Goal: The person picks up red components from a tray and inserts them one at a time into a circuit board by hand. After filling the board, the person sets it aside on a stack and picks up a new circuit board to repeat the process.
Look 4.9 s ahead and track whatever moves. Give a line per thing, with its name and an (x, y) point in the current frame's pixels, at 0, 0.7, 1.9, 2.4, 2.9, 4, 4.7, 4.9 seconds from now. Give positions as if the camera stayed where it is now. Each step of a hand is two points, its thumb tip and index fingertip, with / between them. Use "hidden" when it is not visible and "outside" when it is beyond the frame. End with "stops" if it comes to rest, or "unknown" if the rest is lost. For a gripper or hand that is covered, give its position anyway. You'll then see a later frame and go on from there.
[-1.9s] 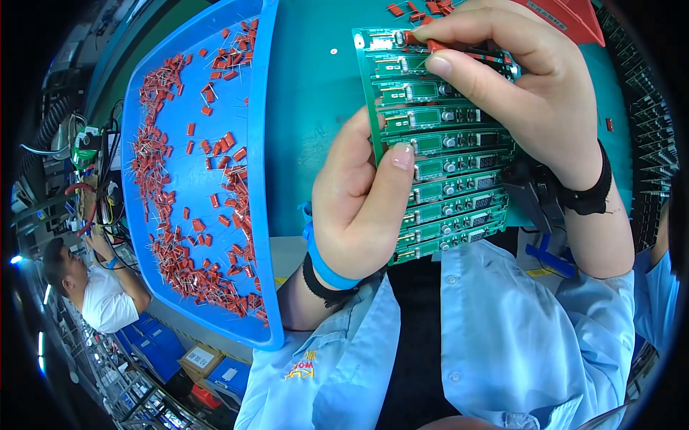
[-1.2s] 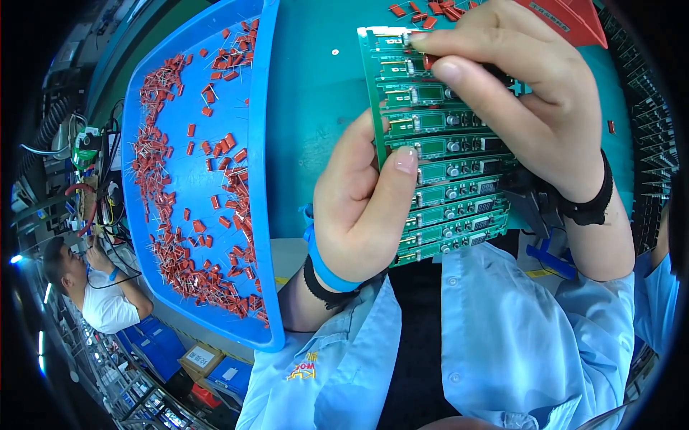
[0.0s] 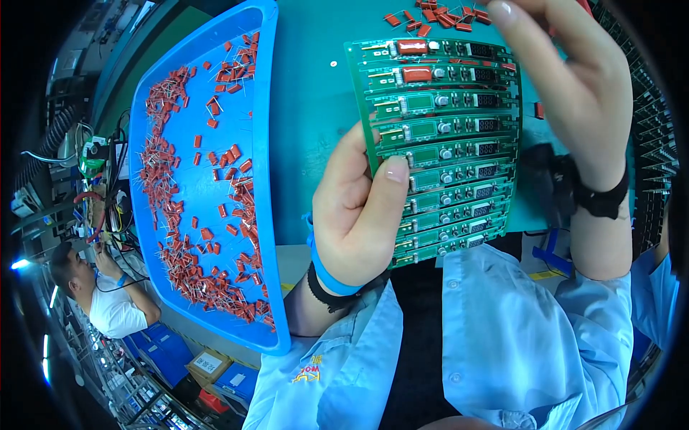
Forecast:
red film capacitor: (417, 74) (420, 84) (391, 72) (397, 72) (398, 73) (402, 69) (403, 59) (403, 57)
left hand: (395, 171)/(392, 104) (393, 178)/(390, 111) (378, 167)/(371, 101) (382, 169)/(376, 106) (386, 166)/(377, 104) (390, 162)/(384, 99) (401, 152)/(387, 91) (400, 155)/(386, 91)
right hand: (492, 40)/(479, 16) (495, 70)/(482, 47) (487, 77)/(488, 62) (510, 27)/(510, 22) (501, 18)/(496, 10) (479, 42)/(457, 20) (452, 68)/(428, 37) (451, 73)/(428, 39)

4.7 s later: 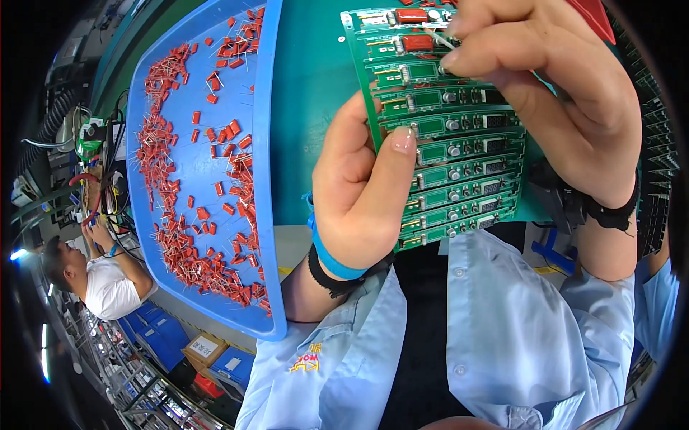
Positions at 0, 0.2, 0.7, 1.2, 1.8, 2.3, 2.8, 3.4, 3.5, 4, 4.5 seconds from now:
green circuit board panel: (445, 131) (446, 130) (444, 128) (443, 126) (443, 128) (444, 129) (442, 128) (443, 131) (444, 132) (444, 130) (422, 118)
red film capacitor: (417, 43) (417, 41) (415, 39) (410, 37) (421, 41) (423, 42) (421, 44) (427, 48) (427, 46) (423, 44) (350, 34)
red film capacitor: hidden (483, 50) (471, 50) (453, 46) hidden hidden hidden hidden (425, 82) (427, 73) (363, 63)
left hand: (408, 138)/(398, 74) (407, 141)/(397, 75) (403, 133)/(400, 74) (403, 134)/(395, 65) (406, 134)/(406, 72) (406, 139)/(402, 67) (407, 139)/(407, 63) (408, 137)/(412, 69) (408, 138)/(407, 68) (407, 141)/(399, 65) (352, 139)/(341, 69)
right hand: (470, 58)/(447, 24) (469, 63)/(447, 26) (473, 73)/(451, 38) (461, 65)/(436, 35) unknown

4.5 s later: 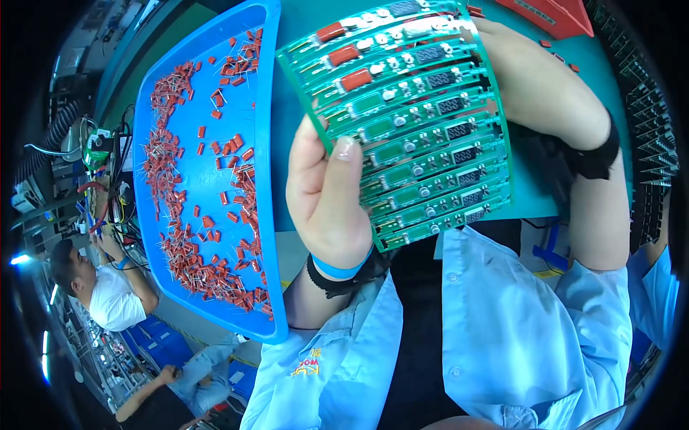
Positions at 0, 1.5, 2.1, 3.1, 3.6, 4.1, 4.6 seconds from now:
green circuit board panel: (409, 124) (416, 152) (416, 136) stops
red film capacitor: (343, 55) (379, 72) (377, 59) (372, 58) (375, 59) stops
red film capacitor: (355, 80) (384, 95) (384, 83) (384, 80) stops
left hand: (349, 145)/(338, 85) (362, 148)/(359, 95) (371, 135)/(367, 83) (377, 141)/(356, 85) (381, 146)/(356, 86) (384, 145)/(361, 86) unknown
right hand: (443, 80)/(426, 41) (475, 19)/(457, 7) (480, 17)/outside (443, 100)/(419, 80) (447, 108)/(421, 91) (448, 119)/(418, 102) (451, 122)/(419, 101)

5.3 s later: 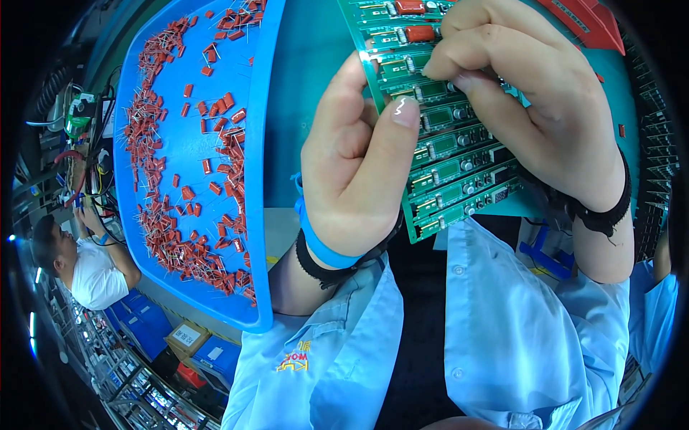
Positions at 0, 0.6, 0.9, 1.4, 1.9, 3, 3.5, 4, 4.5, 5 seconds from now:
green circuit board panel: (439, 105) (439, 105) (439, 104) (442, 105) (442, 96) (438, 86) stops
red film capacitor: (410, 6) (412, 6) (413, 6) (417, 6) outside outside outside outside outside outside
red film capacitor: (420, 33) (421, 34) (419, 32) (426, 35) (425, 27) (392, 18) (390, 20) (394, 19) (398, 19) (401, 19)
red film capacitor: hidden hidden hidden hidden (432, 55) (403, 45) (401, 46) (404, 46) (408, 46) (411, 45)
left hand: (400, 104)/(394, 41) (407, 108)/(396, 35) (409, 110)/(390, 35) (396, 106)/(399, 40) (406, 102)/(397, 33) (380, 85)/(360, 23) (379, 88)/(359, 24) unknown
right hand: (475, 92)/(452, 65) (469, 100)/(450, 72) (464, 95)/(440, 63) (452, 97)/(438, 76) (452, 103)/(450, 60) (508, 47)/(502, 26) (525, 8)/(529, 12) (524, 3)/(517, 2) (536, 8)/outside (466, 51)/(434, 19)

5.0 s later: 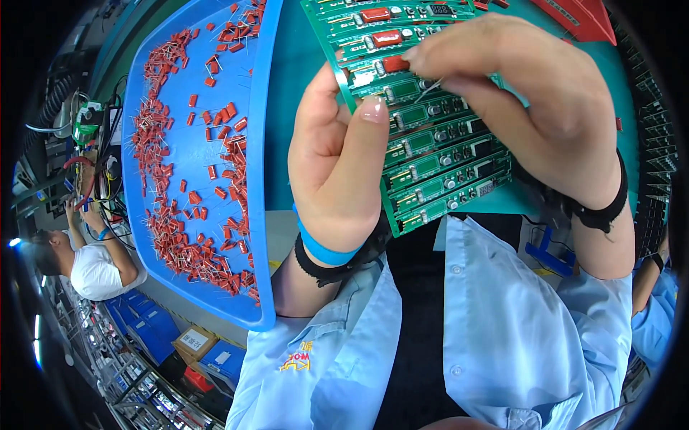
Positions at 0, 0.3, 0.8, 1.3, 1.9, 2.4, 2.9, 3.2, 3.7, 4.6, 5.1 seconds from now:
left hand: (378, 102)/(364, 45) (377, 105)/(359, 46) (378, 106)/(360, 46) (379, 107)/(357, 45) (377, 107)/(358, 44) (358, 101)/(381, 47) (358, 100)/(381, 47) (357, 100)/(381, 46) (367, 105)/(379, 47) (358, 104)/(378, 49) (358, 111)/(346, 45)
right hand: (441, 69)/(410, 43) (442, 80)/(417, 55) (453, 107)/(429, 77) (447, 116)/(426, 89) (446, 117)/(430, 93) (447, 132)/(434, 107) (447, 133)/(430, 105) (447, 134)/(429, 107) (432, 149)/(414, 119) (471, 109)/(456, 79) (536, 66)/(528, 46)

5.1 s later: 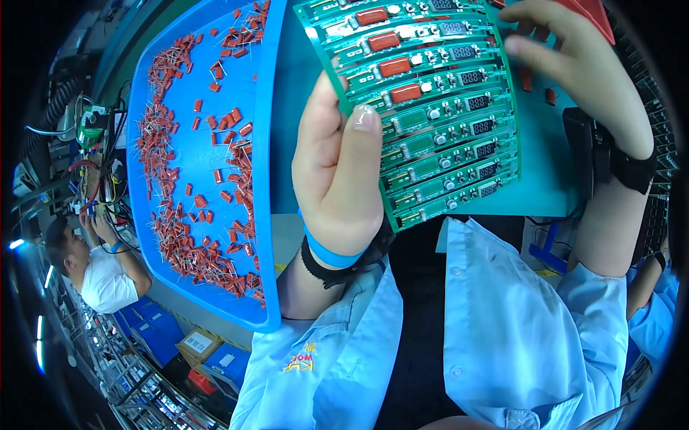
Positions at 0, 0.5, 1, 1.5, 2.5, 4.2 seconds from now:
red film capacitor: hidden hidden hidden (467, 81) (444, 91) hidden
left hand: (367, 112)/(354, 47) (366, 104)/(360, 47) (364, 104)/(360, 50) (369, 98)/(363, 46) (358, 99)/(375, 52) unknown
right hand: (540, 65)/(531, 45) (493, 43)/(488, 28) (505, 11)/outside (495, 90)/(485, 57) (454, 122)/(434, 90) (457, 142)/(441, 113)

